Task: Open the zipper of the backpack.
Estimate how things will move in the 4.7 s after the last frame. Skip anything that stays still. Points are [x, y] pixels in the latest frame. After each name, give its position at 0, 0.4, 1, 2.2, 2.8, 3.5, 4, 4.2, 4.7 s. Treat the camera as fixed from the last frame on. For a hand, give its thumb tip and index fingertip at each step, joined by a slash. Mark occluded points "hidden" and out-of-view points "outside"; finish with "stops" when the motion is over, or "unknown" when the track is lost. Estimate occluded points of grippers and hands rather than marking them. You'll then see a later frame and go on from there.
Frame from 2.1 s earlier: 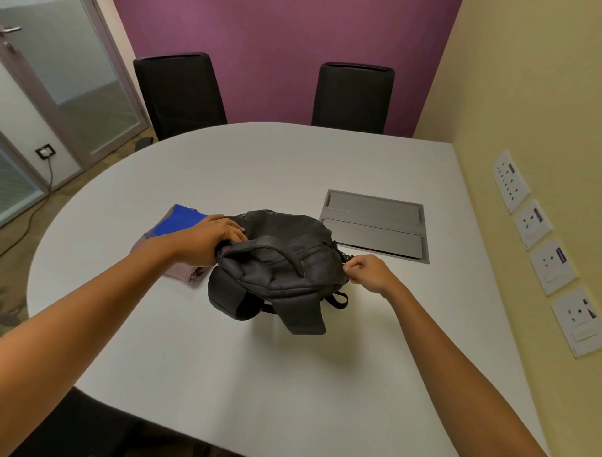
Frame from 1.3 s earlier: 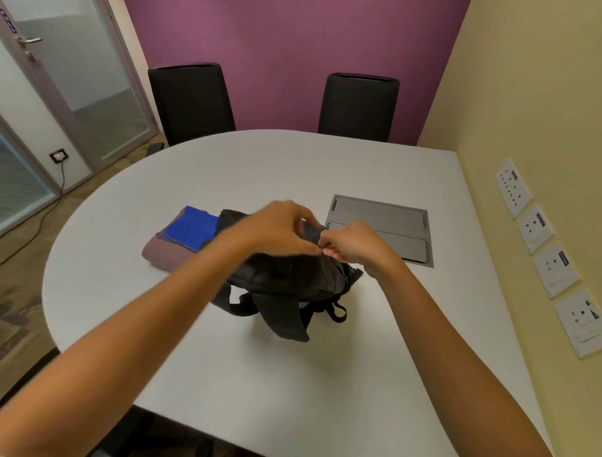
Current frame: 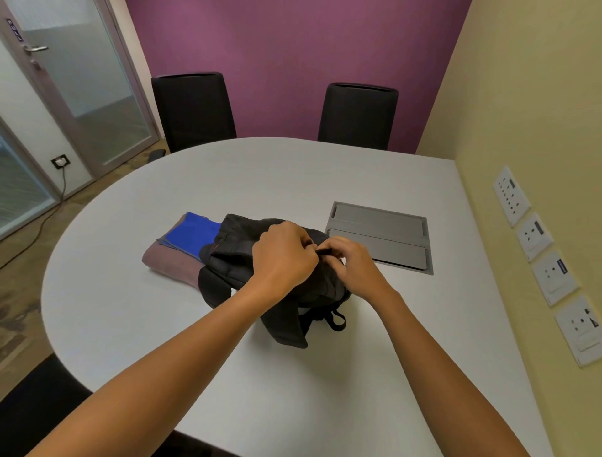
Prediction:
black Lenovo backpack: [273, 269] [283, 263] [279, 275] [301, 300] [292, 299] [283, 304] [288, 295] [289, 291] [298, 282]
left hand: [310, 237]/[309, 240] [237, 214]/[236, 218] [222, 227]/[223, 234] [230, 259]/[232, 262] [248, 256]/[253, 217] [245, 211]/[245, 219] [254, 192]/[256, 202] [255, 184]/[258, 188] [262, 198]/[262, 200]
right hand: [324, 255]/[315, 251] [338, 249]/[337, 250] [230, 231]/[247, 234] [237, 221]/[253, 224] [230, 222]/[241, 230] [345, 269]/[346, 286] [299, 313]/[321, 310] [307, 309]/[334, 301] [306, 292]/[338, 288]

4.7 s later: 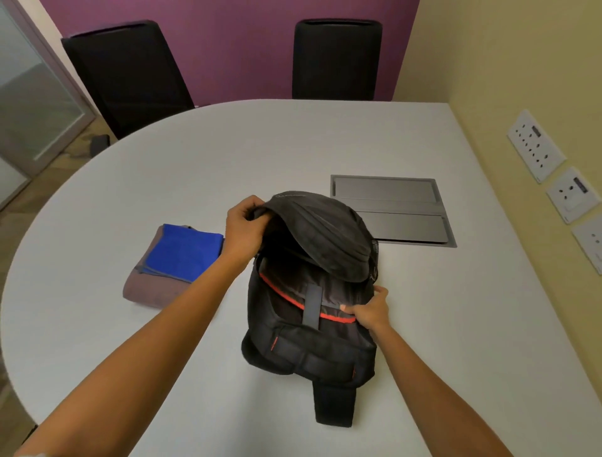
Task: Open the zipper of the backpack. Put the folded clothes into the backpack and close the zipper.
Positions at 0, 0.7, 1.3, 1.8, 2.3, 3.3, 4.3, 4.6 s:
folded blue and pink clothes: [177, 261] [177, 261] [177, 261] [172, 264] [171, 269] [149, 277] [402, 391] [443, 414]
left hand: [269, 212]/[271, 216] [260, 347]/[270, 316] [172, 274]/[157, 305] [156, 255]/[161, 278] [157, 260]/[153, 276] [117, 269]/[143, 259] [276, 332]/[276, 311] [311, 387]/[314, 343]
right hand: [337, 308]/[369, 292] [341, 241]/[351, 231] [214, 251]/[210, 239] [187, 261]/[193, 230] [183, 275]/[196, 248] [175, 259]/[188, 246] [440, 393]/[430, 371] [483, 419]/[470, 398]

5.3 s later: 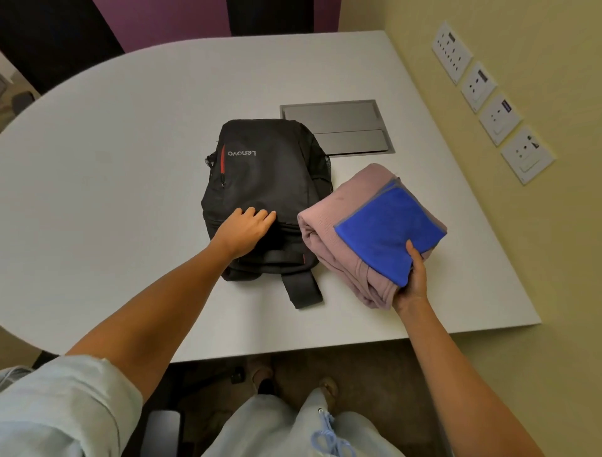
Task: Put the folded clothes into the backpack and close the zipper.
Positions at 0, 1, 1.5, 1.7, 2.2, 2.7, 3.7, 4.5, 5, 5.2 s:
black Lenovo backpack: [266, 193] [271, 180] [280, 195] [279, 192] [270, 192] [268, 196] [262, 205] [273, 203] stops
folded blue and pink clothes: [374, 234] [295, 218] [279, 203] [289, 208] [272, 195] [267, 206] [265, 221] hidden hidden hidden
left hand: [261, 230]/[271, 210] [278, 128]/[276, 134] [281, 140]/[281, 139] [280, 147]/[282, 145] [271, 150]/[274, 147] [267, 155]/[270, 152] [256, 172]/[258, 171] [308, 204]/[308, 185] [317, 203]/[301, 166] [317, 204]/[301, 168]
right hand: [407, 242]/[395, 240] [315, 206]/[322, 222] [274, 227]/[317, 187] [299, 251]/[276, 208] [278, 222]/[264, 206] [294, 260]/[302, 253] [271, 262]/[269, 232] [357, 224]/[352, 222] [335, 213]/[335, 203] [333, 212]/[331, 205]

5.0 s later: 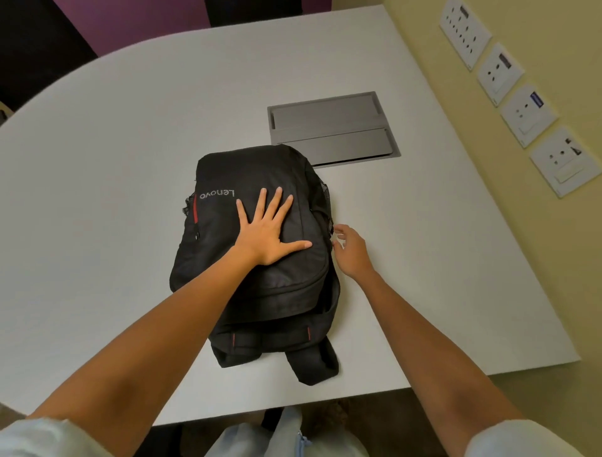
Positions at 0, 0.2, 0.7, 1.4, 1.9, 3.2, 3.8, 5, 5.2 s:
black Lenovo backpack: [257, 243] [257, 242] [261, 241] [261, 244] [259, 248] [255, 256] [254, 253] [245, 253] [245, 252]
left hand: [310, 241]/[290, 194] [310, 242]/[290, 196] [310, 234]/[292, 198] [309, 234]/[292, 200] [304, 248]/[292, 216] [319, 319]/[318, 316] [269, 328]/[270, 330] [185, 328]/[185, 329] [177, 315]/[176, 316]
right hand: [334, 241]/[334, 228] [332, 239]/[329, 230] [346, 239]/[342, 241] [345, 287]/[340, 291] [340, 323]/[336, 317] [331, 308]/[326, 301] [335, 296]/[332, 298] [221, 331]/[228, 323] [225, 334]/[232, 328]

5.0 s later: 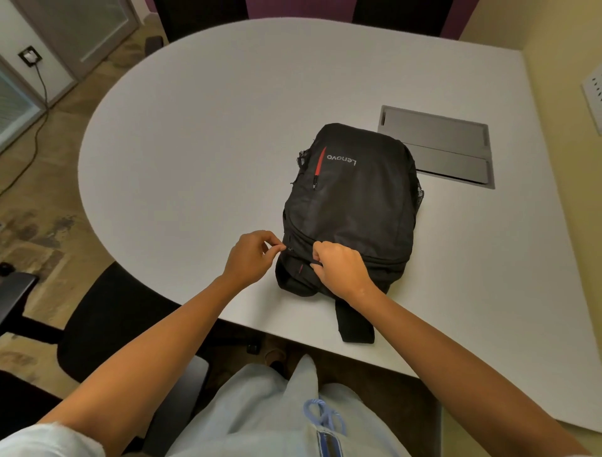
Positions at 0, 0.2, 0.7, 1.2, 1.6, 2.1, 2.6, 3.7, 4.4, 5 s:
black Lenovo backpack: [353, 205] [350, 204] [350, 197] [355, 197] [355, 200] [360, 210] [367, 233] [455, 161] outside outside
left hand: [283, 243]/[281, 246] [278, 233]/[274, 235] [277, 204]/[272, 204] [280, 191]/[277, 189] [285, 190]/[283, 190] [341, 293]/[337, 283] [350, 297]/[333, 302] [544, 100]/[538, 103] outside outside
right hand: [311, 258]/[318, 254] [314, 261]/[321, 258] [323, 261]/[328, 261] [324, 264]/[330, 264] [322, 270]/[325, 266] [353, 285]/[352, 275] [378, 293]/[374, 283] [500, 178]/[572, 146] [531, 207]/outside outside

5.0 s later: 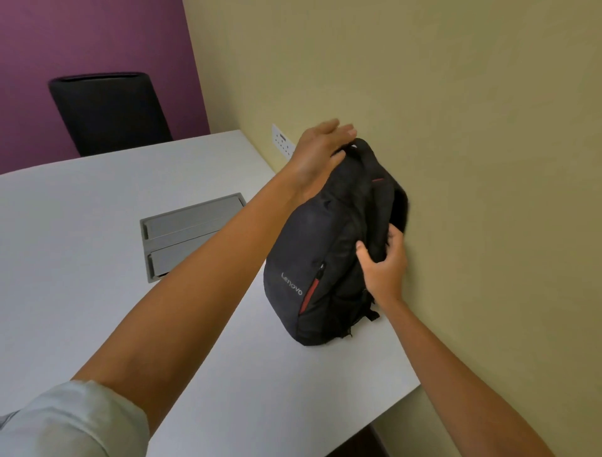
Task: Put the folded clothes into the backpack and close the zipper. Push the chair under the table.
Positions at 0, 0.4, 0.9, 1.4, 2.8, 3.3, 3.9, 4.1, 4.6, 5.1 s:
black Lenovo backpack: [331, 247] [338, 239] [348, 242] [357, 250] [314, 344] [314, 344] [314, 344] hidden hidden hidden
left hand: [349, 141]/[334, 134] [326, 224]/[286, 234] [335, 243]/[303, 259] [346, 256]/[307, 266] [135, 454]/[144, 450] outside outside unknown
right hand: [359, 245]/[379, 227] [372, 228]/[380, 220] [401, 228]/[398, 227] [409, 233]/[419, 230] [196, 427]/[184, 426] outside outside outside unknown

